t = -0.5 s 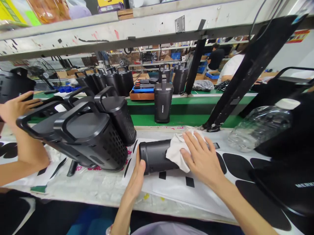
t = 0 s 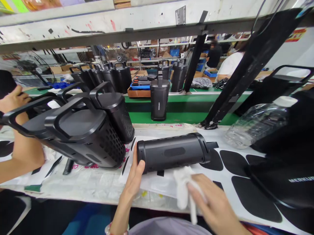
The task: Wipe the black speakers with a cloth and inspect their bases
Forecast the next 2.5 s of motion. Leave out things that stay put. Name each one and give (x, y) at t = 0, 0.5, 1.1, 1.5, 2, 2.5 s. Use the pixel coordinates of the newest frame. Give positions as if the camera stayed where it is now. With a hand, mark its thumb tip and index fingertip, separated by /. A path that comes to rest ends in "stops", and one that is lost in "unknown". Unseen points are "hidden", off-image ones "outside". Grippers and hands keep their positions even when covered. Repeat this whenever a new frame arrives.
black portable speaker: (173, 153) (177, 163) (174, 164) (183, 167) (180, 164) (176, 168)
white cloth: (184, 185) (229, 149) (181, 148) (228, 151) (220, 143) (178, 158)
left hand: (141, 160)/(136, 145) (154, 189)/(137, 151) (157, 181)/(137, 153) (151, 189)/(140, 158) (158, 186)/(138, 150) (158, 186)/(140, 151)
right hand: (191, 183)/(185, 179) (224, 150)/(229, 141) (187, 160)/(180, 148) (228, 150)/(220, 145) (215, 147)/(211, 137) (180, 174)/(172, 157)

